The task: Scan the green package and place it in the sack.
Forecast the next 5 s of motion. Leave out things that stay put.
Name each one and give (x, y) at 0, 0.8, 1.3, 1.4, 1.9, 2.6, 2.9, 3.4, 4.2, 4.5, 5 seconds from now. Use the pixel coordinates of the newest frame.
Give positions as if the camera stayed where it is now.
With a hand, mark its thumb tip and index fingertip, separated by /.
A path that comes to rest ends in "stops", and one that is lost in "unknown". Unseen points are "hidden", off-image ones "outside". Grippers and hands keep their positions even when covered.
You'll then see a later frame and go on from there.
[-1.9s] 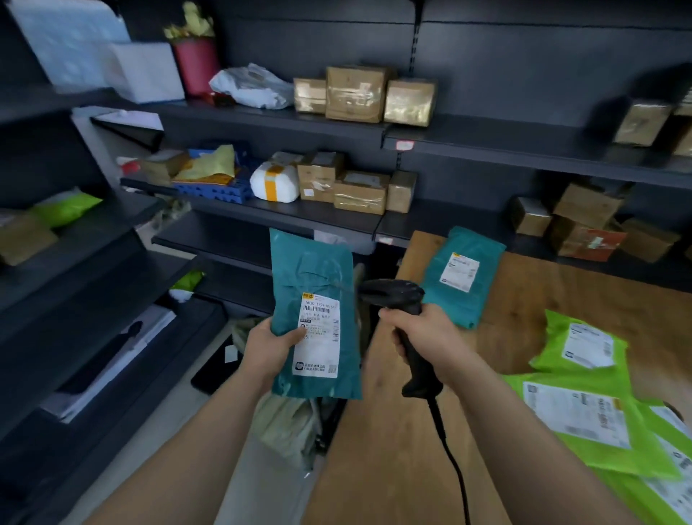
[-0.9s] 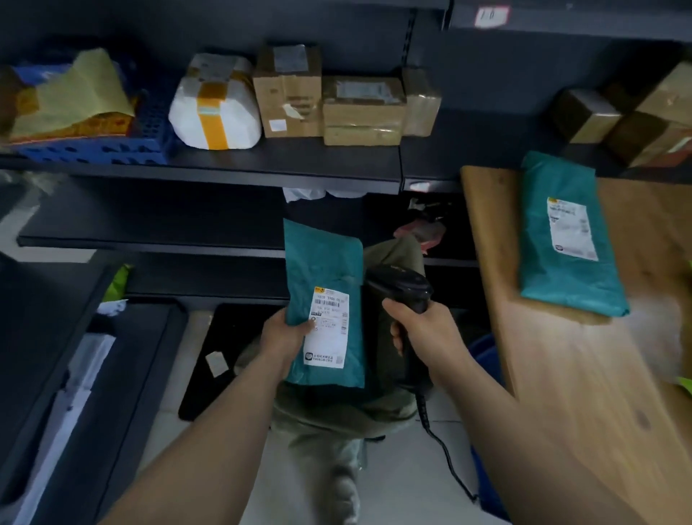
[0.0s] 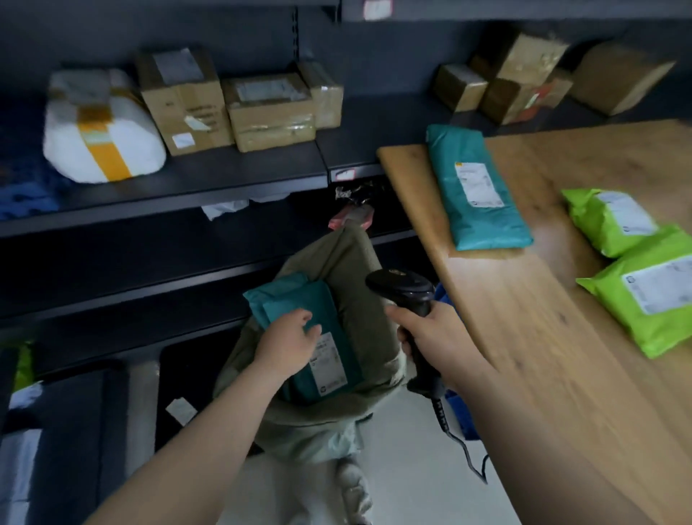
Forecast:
black barcode scanner: (413, 325) outside outside outside (653, 232) outside outside outside outside outside outside
teal mailer package: (311, 338) (292, 331) stops
long teal mailer package: (476, 188) (476, 188) (476, 188) (476, 188) (479, 206) (558, 306) (592, 314) (616, 285) (612, 298) (609, 299) (625, 297)
left hand: (319, 322)/(309, 309) (683, 325)/(646, 296) (568, 238)/(544, 222) (537, 228)/(514, 213) (490, 250)/(471, 216) (571, 309)/(512, 314) (609, 313)/(576, 307) (636, 309)/(628, 296) (631, 320)/(600, 298) (629, 323)/(586, 298) (630, 325)/(598, 290)
right hand: (386, 306)/(398, 328) outside outside (683, 231)/outside (620, 222)/(643, 232) (683, 283)/outside outside outside outside outside outside

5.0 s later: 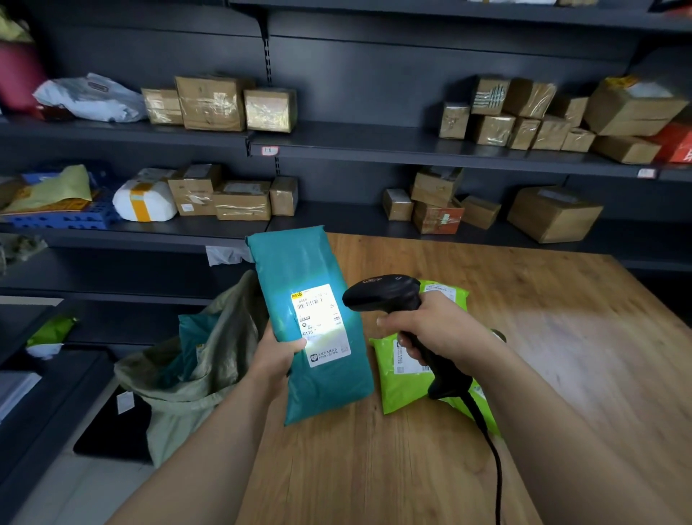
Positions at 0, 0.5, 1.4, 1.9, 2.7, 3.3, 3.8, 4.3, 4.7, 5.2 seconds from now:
black barcode scanner: (416, 328) (412, 333) (363, 327) (200, 306) (199, 321) (180, 314) (209, 404) (471, 473) (505, 405) (516, 374)
long teal mailer package: (313, 324) (313, 314) (291, 342) (126, 317) (212, 350) (187, 334) (195, 326) stops
lime green mailer package: (409, 363) (409, 363) (409, 363) (409, 363) (409, 363) (409, 363) (409, 363) (409, 363) (427, 360) (427, 377)
left hand: (308, 344)/(300, 316) (311, 343)/(302, 315) (274, 328)/(272, 321) (102, 302)/(97, 298) (189, 341)/(194, 342) (162, 321)/(169, 320) (183, 334)/(197, 327) (374, 380)/(376, 366) (411, 349)/(406, 329) (426, 372)/(425, 359)
right hand: (380, 322)/(393, 327) (375, 328)/(392, 338) (332, 317)/(346, 330) (178, 295)/(186, 310) (193, 313)/(192, 318) (174, 305)/(171, 315) (201, 375)/(199, 391) (444, 439)/(449, 456) (481, 381)/(489, 397) (492, 357)/(501, 369)

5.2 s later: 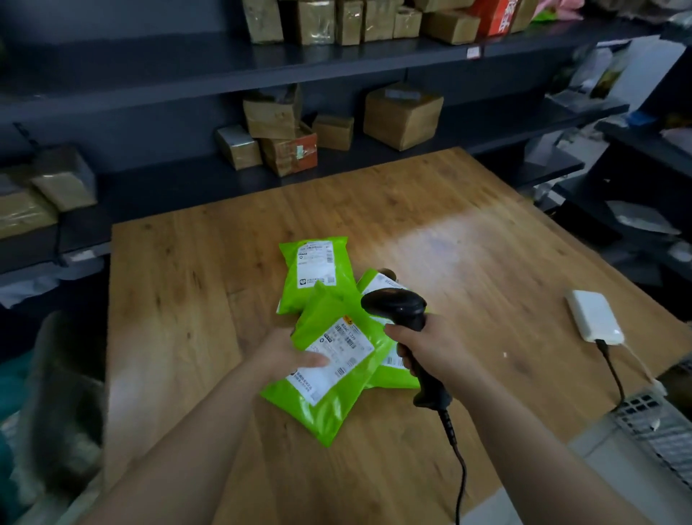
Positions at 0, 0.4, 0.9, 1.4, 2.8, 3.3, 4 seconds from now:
black barcode scanner: (414, 341) (403, 326) (430, 340) (455, 343) outside outside outside
lime green mailer package: (330, 363) (296, 327) (293, 339) (302, 344) outside outside (12, 437)
left hand: (326, 364)/(321, 346) (297, 345)/(288, 337) (306, 363)/(289, 353) (312, 366)/(296, 358) outside outside (2, 434)/(5, 426)
right hand: (386, 330)/(398, 341) (370, 323)/(387, 332) (390, 343)/(418, 346) (415, 350)/(443, 349) outside outside outside

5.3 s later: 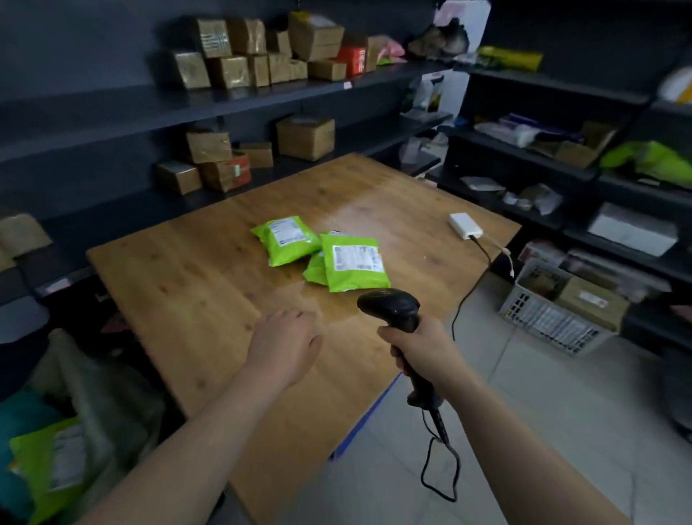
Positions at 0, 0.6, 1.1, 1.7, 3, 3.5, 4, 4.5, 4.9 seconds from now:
black barcode scanner: (408, 342) (425, 254) (410, 234) (400, 207) (411, 196) (410, 200) (388, 208) (251, 317) (27, 482)
lime green mailer package: (355, 263) (357, 265) (353, 286) (331, 254) (329, 259) (331, 255) (324, 258) (164, 395) outside
left hand: (322, 333)/(315, 320) (355, 249)/(341, 236) (361, 266)/(347, 255) (334, 248)/(324, 247) (328, 257)/(317, 257) (326, 254)/(317, 253) (316, 259)/(306, 255) (134, 403)/(106, 428) outside
right hand: (380, 332)/(390, 341) (407, 249)/(415, 255) (394, 233)/(402, 236) (383, 209)/(395, 210) (395, 201)/(404, 202) (393, 206)/(404, 205) (371, 214)/(382, 211) (226, 333)/(248, 326) outside/(18, 510)

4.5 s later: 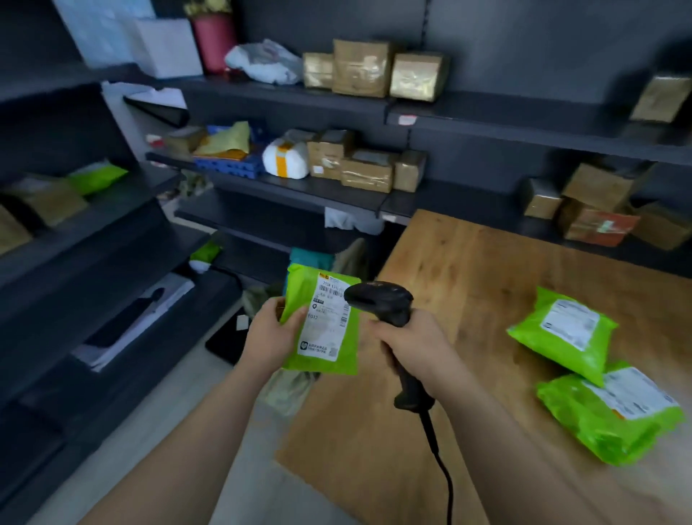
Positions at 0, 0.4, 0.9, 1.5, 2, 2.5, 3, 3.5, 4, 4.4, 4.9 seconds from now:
black barcode scanner: (398, 339) (253, 286) (310, 258) (325, 269) (294, 275) (341, 465) outside outside outside outside outside
lime green mailer package: (322, 319) (215, 281) (285, 265) (308, 302) (299, 300) (299, 300) (299, 300) hidden hidden hidden hidden
lime green mailer package: (613, 411) (613, 411) (613, 411) (613, 411) (613, 411) (613, 411) (613, 411) (613, 411) (613, 480) (608, 493) (616, 435)
left hand: (306, 305)/(292, 302) (207, 269)/(203, 267) (279, 255)/(278, 256) (302, 291)/(303, 292) (303, 254)/(314, 253) (362, 361)/(380, 359) (496, 418)/(505, 406) (595, 414)/(594, 384) (557, 427)/(587, 425) (593, 461)/(547, 444) (598, 405)/(590, 387)
right hand: (373, 328)/(385, 342) (241, 276)/(240, 292) (305, 250)/(303, 256) (322, 261)/(320, 267) (294, 265)/(288, 274) (346, 423)/(335, 437) outside outside outside outside outside

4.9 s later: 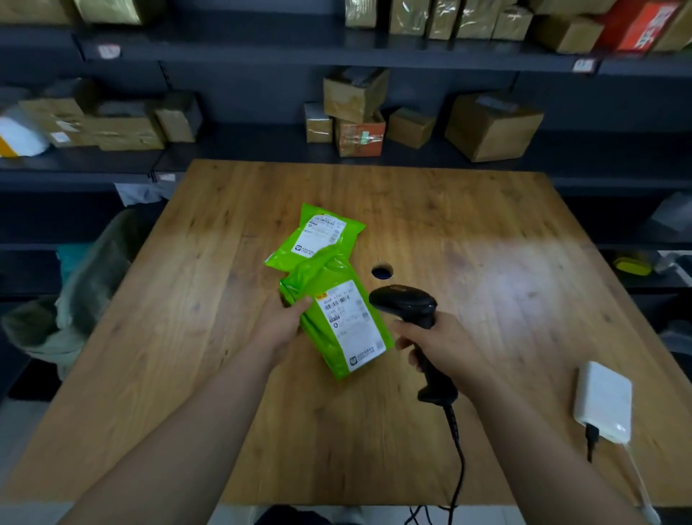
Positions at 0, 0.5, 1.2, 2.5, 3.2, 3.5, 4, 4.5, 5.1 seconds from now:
black barcode scanner: (419, 338) (440, 320) (447, 330) (436, 343) (320, 319) (119, 322) outside (9, 253) (52, 266)
lime green mailer package: (338, 316) (334, 283) (338, 290) (331, 291) (244, 317) (57, 344) outside (17, 284) (92, 302)
left hand: (313, 300)/(308, 286) (313, 268)/(306, 254) (316, 276)/(309, 259) (309, 275)/(307, 260) (217, 282)/(211, 275) (14, 310)/(7, 309) outside (5, 260)/(6, 261) (84, 283)/(87, 284)
right hand: (393, 323)/(396, 332) (411, 311)/(417, 322) (417, 325)/(423, 334) (407, 337)/(421, 350) (299, 312)/(307, 325) (96, 318)/(97, 334) outside (4, 245)/outside (53, 257)/(44, 266)

